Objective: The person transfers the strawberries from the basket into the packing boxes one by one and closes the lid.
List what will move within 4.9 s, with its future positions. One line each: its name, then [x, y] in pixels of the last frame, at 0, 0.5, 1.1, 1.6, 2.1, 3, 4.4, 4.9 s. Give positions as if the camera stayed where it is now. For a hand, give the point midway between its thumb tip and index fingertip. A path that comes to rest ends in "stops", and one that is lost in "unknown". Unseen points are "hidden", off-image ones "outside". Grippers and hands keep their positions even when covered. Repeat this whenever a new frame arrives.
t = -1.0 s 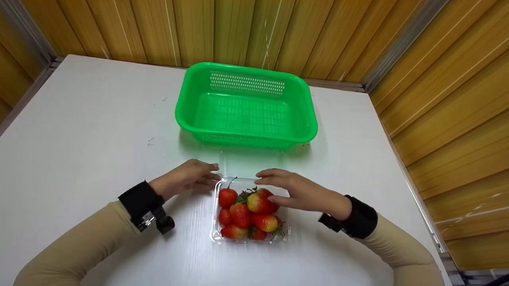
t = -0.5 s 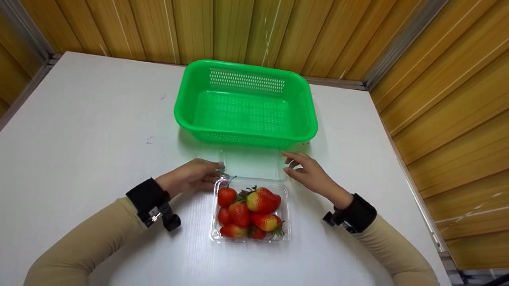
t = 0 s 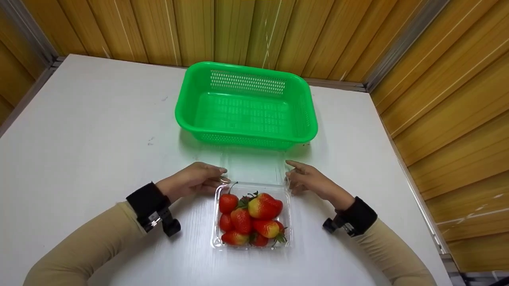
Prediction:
clear plastic clamshell box of strawberries: [252, 211] [251, 220] [252, 193] [250, 179] [248, 175] [249, 175] [249, 176] hidden
left hand: [229, 178] [230, 177] [232, 155] [231, 149] [223, 152] [224, 199] [223, 201] unknown
right hand: [292, 171] [290, 170] [290, 150] [290, 152] [286, 165] [283, 176] [286, 176] unknown

